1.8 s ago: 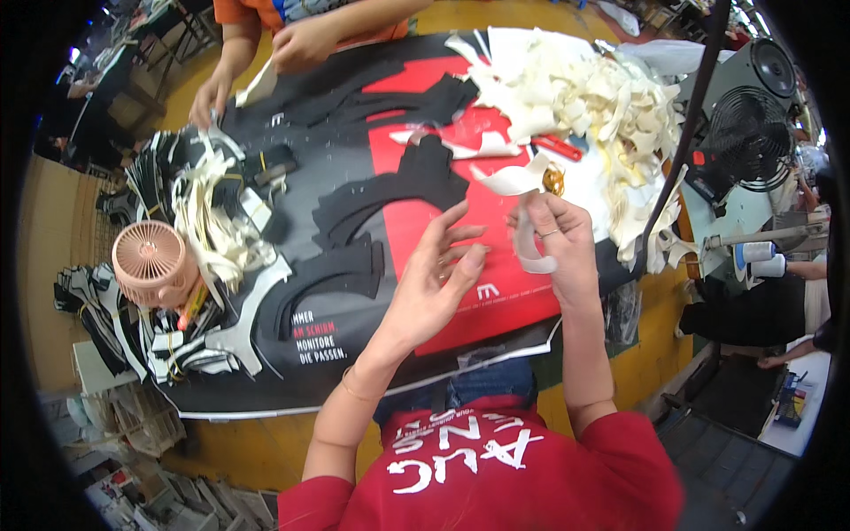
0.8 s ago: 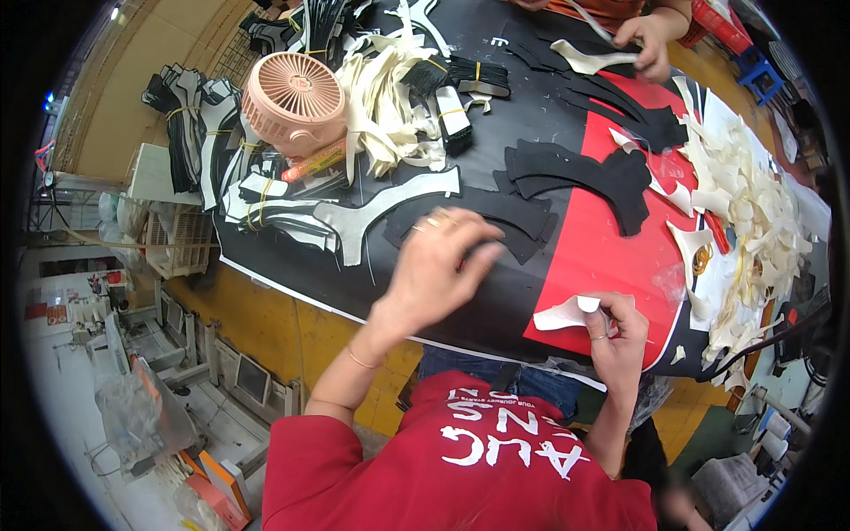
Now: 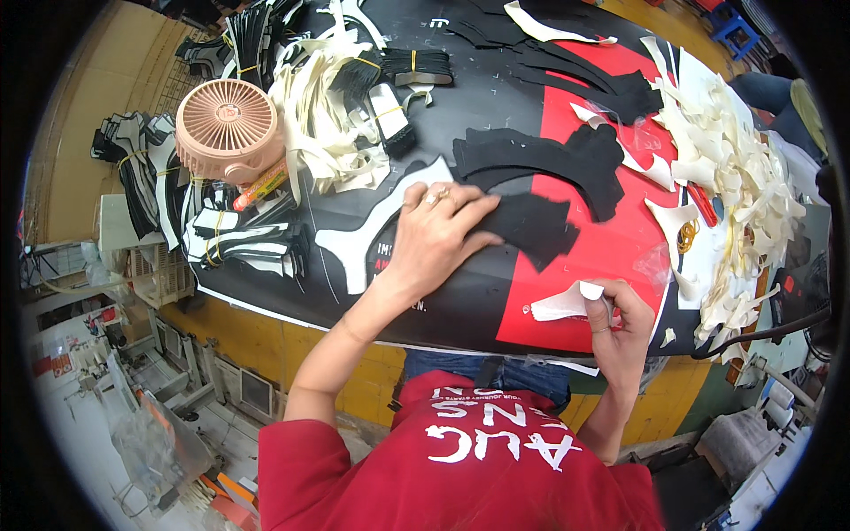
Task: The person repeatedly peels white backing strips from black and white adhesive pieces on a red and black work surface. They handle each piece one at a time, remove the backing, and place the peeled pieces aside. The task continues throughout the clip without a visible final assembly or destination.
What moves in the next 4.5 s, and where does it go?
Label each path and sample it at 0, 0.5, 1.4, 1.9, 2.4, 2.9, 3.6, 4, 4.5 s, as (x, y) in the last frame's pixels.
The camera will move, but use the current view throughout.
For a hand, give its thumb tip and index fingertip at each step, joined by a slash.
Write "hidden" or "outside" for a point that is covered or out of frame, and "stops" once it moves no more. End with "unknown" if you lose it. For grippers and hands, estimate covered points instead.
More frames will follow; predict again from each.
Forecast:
white Y-shaped adhesive piece: (567, 303) (580, 307) (553, 314) (559, 300) (554, 301) (550, 297) (551, 296) (567, 301) (544, 291)
black Y-shaped fabric piece: hidden (426, 155) (537, 280) (557, 270) (557, 270) (552, 295) (551, 296) (566, 304) (544, 294)
stack of black fabric pieces: (511, 219) (479, 202) stops
left hand: (493, 240)/(492, 199) (416, 197)/(388, 140) (493, 329)/(509, 302) (501, 329)/(513, 297) (503, 328)/(522, 309) (489, 336)/(516, 318) (496, 340)/(517, 319) (531, 308)/(564, 274) (512, 306)/(525, 260)
right hand: (584, 297)/(587, 284) (599, 303)/(602, 292) (564, 314)/(564, 300) (546, 297)/(557, 286) (552, 297)/(555, 279) (564, 283)/(581, 259) (564, 288)/(561, 268) (590, 303)/(598, 297) (594, 307)/(620, 289)

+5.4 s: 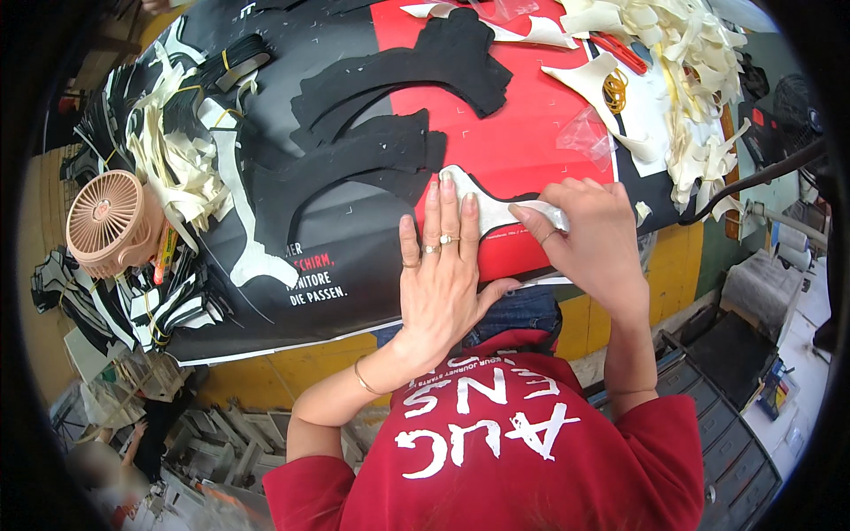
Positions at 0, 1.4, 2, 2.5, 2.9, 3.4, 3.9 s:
white Y-shaped adhesive piece: (489, 212) (443, 234) (436, 228) (435, 233) (445, 210) (480, 233) (318, 295)
black Y-shaped fabric piece: (489, 212) (442, 233) (436, 227) (435, 231) (448, 209) (481, 232) (319, 284)
left hand: (515, 285)/(465, 197) (522, 309)/(499, 226) (520, 289)/(509, 211) (527, 277)/(525, 203) (532, 258)/(494, 190) (486, 237)/(478, 194) (346, 267)/(298, 234)
right hand: (517, 210)/(551, 205) (553, 215)/(567, 206) (553, 205)/(579, 198) (562, 219)/(581, 181) (522, 217)/(536, 160) (523, 218)/(535, 194) (450, 253)/(451, 224)

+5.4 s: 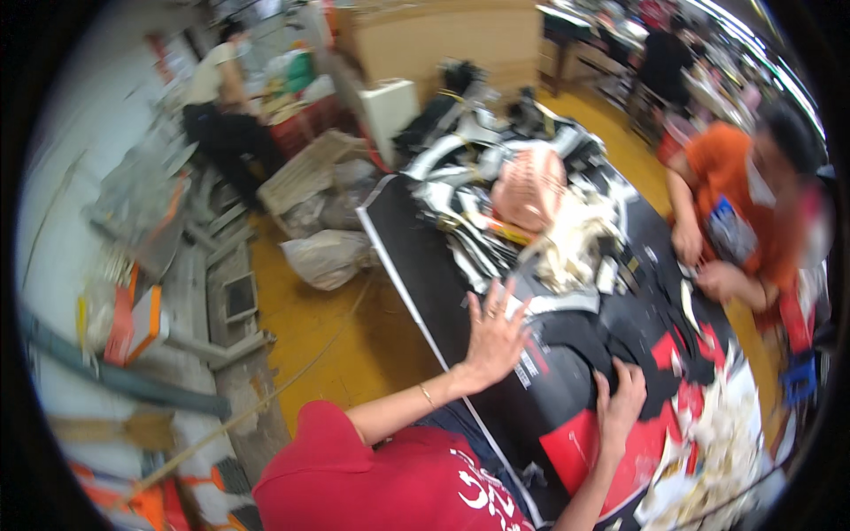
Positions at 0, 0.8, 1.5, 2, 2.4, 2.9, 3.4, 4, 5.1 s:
white Y-shaped adhesive piece: (538, 305) (543, 304) (513, 307) stops
black Y-shaped fabric piece: (538, 308) (543, 307) (515, 310) stops
black Y-shaped fabric piece: (608, 361) (579, 399) (603, 436) stops
white Y-shaped adhesive piece: (672, 450) (672, 450) (667, 451) (679, 450) (668, 452) (662, 446) (653, 449) (668, 441) (670, 374)
cream backing paper strip: hidden hidden hidden hidden hidden hidden hidden (680, 459) (678, 478)
left hand: (528, 333)/(528, 299) (538, 343)/(538, 323) (562, 432)/(594, 400) (588, 426)/(613, 404) (594, 446)/(619, 430) (669, 434)/(664, 436) (652, 439)/(669, 432) (656, 441)/(666, 437) (669, 341)/(671, 356)
right hand: (599, 377)/(617, 362) (611, 440)/(613, 435) (670, 462)/(682, 466) (676, 452)/(692, 449) (676, 448)/(687, 448) (668, 436)/(681, 441) (664, 443)/(677, 438) (658, 456)/(662, 446) (669, 499)/(675, 484)

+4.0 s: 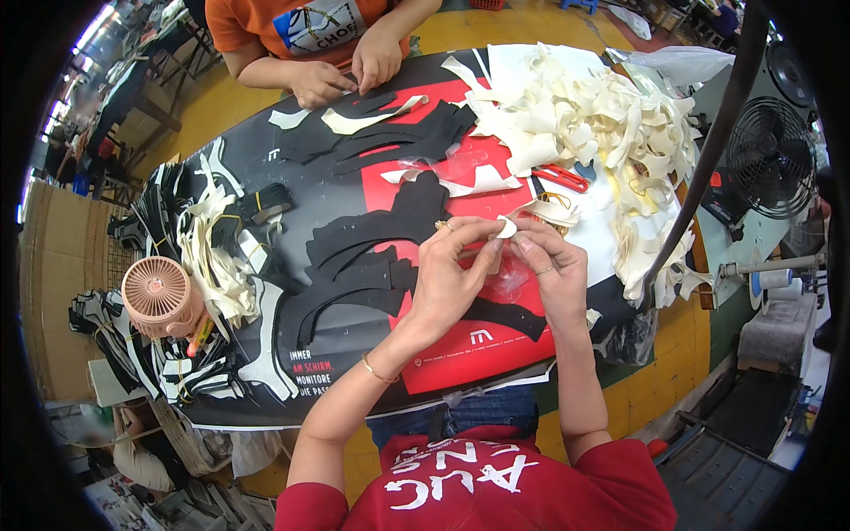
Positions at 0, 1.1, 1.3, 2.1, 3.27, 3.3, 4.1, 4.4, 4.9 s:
black Y-shaped fabric piece: (475, 311) (475, 311) (475, 311) (475, 311) (445, 302) (445, 302) (440, 314) stops
white Y-shaped adhesive piece: (503, 231) (406, 196) (316, 214) (462, 393) (447, 331) (447, 330) (444, 333) (442, 321) (443, 319)
cream backing paper strip: (549, 210) (584, 199) hidden hidden hidden hidden hidden hidden hidden
left hand: (496, 243)/(502, 223) (364, 182)/(389, 181) (294, 199)/(304, 194) (479, 367)/(475, 348) (444, 381)/(431, 350) (444, 381)/(431, 350) (452, 379)/(431, 340) stops
right hand: (522, 244)/(510, 232) (606, 222)/(590, 206) (645, 175)/(620, 147) (482, 375)/(469, 352) (452, 329)/(450, 318) (452, 329)/(450, 318) (469, 325)/(461, 307) (465, 310)/(474, 312) (463, 310)/(476, 309)

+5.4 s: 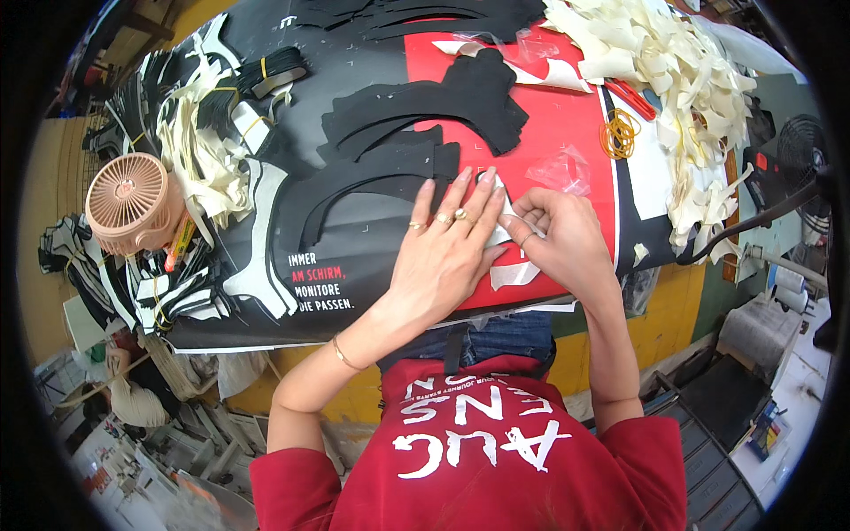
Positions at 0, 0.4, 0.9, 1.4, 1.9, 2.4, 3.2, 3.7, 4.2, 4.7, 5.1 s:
black Y-shaped fabric piece: (501, 223) (483, 250) (473, 243) (475, 243) (474, 239) (472, 240) (477, 240) (390, 302) (254, 252) (261, 255) (261, 255)
white Y-shaped adhesive piece: (499, 223) (483, 250) (471, 243) (474, 243) (472, 239) (471, 239) (475, 239) (380, 299) (249, 252) (256, 256) (256, 256)
black Y-shaped fabric piece: hidden hidden hidden hidden hidden hidden hidden hidden hidden (358, 181) (428, 245)
left hand: (492, 250)/(500, 191) (490, 312)/(470, 231) (488, 321)/(489, 249) (526, 320)/(527, 243) (521, 320)/(520, 245) unknown
right hand: (509, 219)/(519, 214) (539, 259)/(546, 266) (537, 249)/(554, 256) (557, 256)/(568, 259) (584, 255)/(584, 257) (579, 259)/(590, 260) (597, 249)/(619, 239) (603, 226)/(608, 216) (466, 133)/(473, 100) (394, 188)/(395, 158) (497, 245)/(492, 226)

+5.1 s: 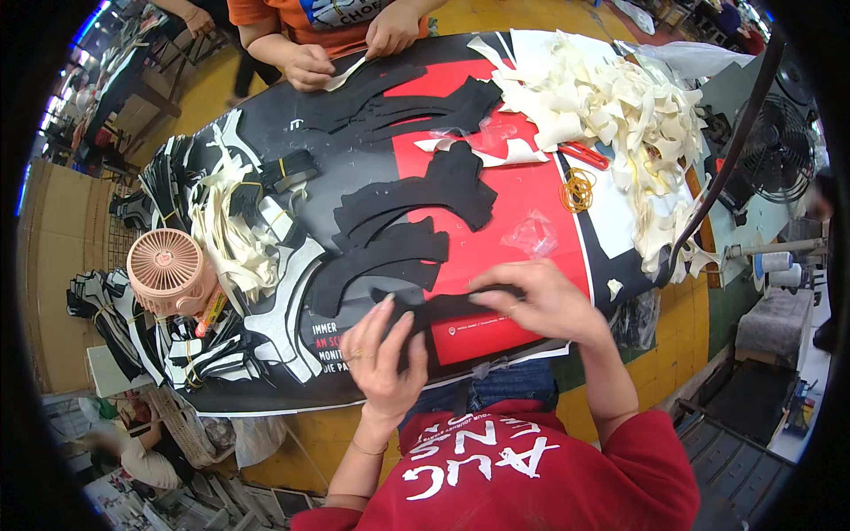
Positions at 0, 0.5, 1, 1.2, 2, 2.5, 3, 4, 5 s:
black Y-shaped fabric piece: (428, 309) (476, 300) (476, 300) (476, 300) (476, 300) (476, 300) (474, 298) (475, 310) (475, 310)
white Y-shaped adhesive piece: (518, 154) (496, 158) (485, 284) (479, 313) (491, 363) (471, 342) (463, 314) stops
left hand: (414, 334)/(407, 316) (443, 316)/(442, 281) (490, 296)/(495, 256) (479, 310)/(489, 274) (497, 349)/(494, 316) (459, 322)/(449, 317) (445, 324)/(439, 298) (441, 329)/(450, 287) (463, 335)/(445, 285)
right hand: (483, 302)/(477, 287) (508, 160)/(522, 153) (479, 343)/(492, 319) (502, 345)/(525, 301) (502, 361)/(502, 337) (473, 333)/(483, 328) (462, 299)/(481, 304) (469, 304)/(492, 300) (468, 304)/(494, 294)

